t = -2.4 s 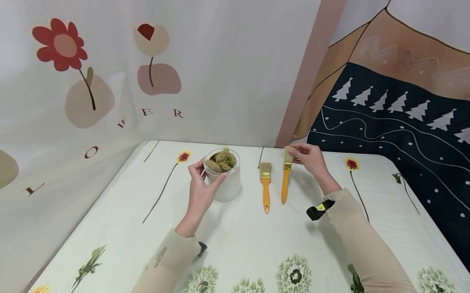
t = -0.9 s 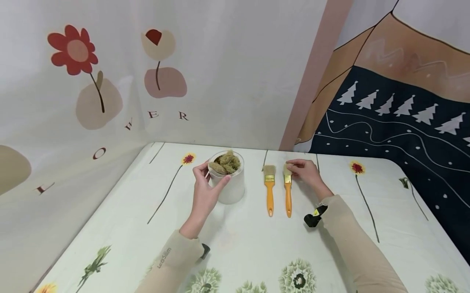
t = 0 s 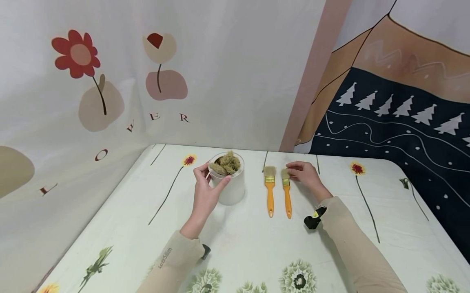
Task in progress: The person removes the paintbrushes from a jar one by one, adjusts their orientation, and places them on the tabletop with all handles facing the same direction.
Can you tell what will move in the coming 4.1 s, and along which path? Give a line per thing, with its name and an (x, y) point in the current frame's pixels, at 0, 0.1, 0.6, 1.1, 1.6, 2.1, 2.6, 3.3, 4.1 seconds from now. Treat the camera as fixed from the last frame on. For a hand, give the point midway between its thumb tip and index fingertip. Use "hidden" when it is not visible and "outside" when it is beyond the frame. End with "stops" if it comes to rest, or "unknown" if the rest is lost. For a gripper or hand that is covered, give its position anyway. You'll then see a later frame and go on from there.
right hand: (282, 168) (282, 168) (283, 166) (282, 163) (281, 163) (278, 163) (267, 166) (255, 166) (236, 164)

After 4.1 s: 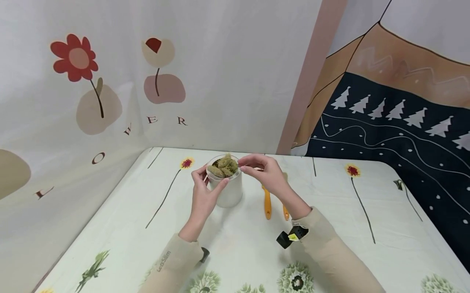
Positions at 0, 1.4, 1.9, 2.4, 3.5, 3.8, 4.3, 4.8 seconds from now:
right hand: (234, 166) (205, 170) (209, 173) (208, 173) (211, 166) (212, 165) (214, 162) (218, 158)

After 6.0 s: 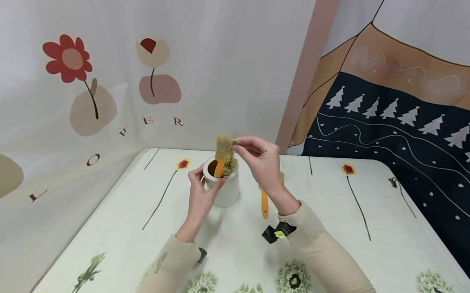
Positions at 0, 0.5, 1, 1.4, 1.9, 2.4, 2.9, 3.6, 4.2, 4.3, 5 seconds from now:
medium orange-handled paintbrush: (222, 157) (227, 154) (234, 150) (244, 149) (250, 152) (255, 158) (258, 163) (259, 168) hidden hidden (284, 179)
right hand: (227, 145) (234, 140) (243, 135) (251, 132) (256, 135) (260, 140) (266, 143) (275, 146) (285, 147) (287, 148) (295, 152)

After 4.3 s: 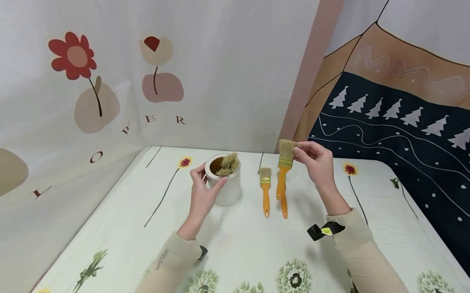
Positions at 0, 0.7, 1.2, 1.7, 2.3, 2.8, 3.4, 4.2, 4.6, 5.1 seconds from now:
medium orange-handled paintbrush: hidden (295, 175) (295, 181) (295, 186) stops
right hand: (290, 147) (297, 152) (298, 160) (297, 168) (294, 172) (296, 167) (287, 160) (265, 157) (248, 156) (230, 154)

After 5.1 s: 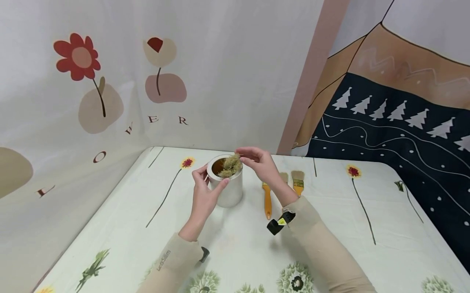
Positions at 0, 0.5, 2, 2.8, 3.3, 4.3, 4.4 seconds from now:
wide orange-handled paintbrush: (231, 162) (231, 164) (255, 138) (291, 152) (310, 168) (316, 189) (316, 189)
right hand: (232, 155) (227, 158) (263, 121) (298, 128) (314, 143) (319, 165) (319, 167)

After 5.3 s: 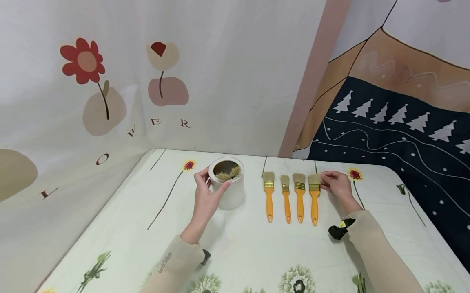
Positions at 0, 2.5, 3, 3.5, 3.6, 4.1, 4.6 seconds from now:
wide orange-handled paintbrush: (314, 196) (315, 208) stops
right hand: (317, 175) (299, 170) (289, 172) (278, 172) (276, 171) (266, 169) (255, 168)

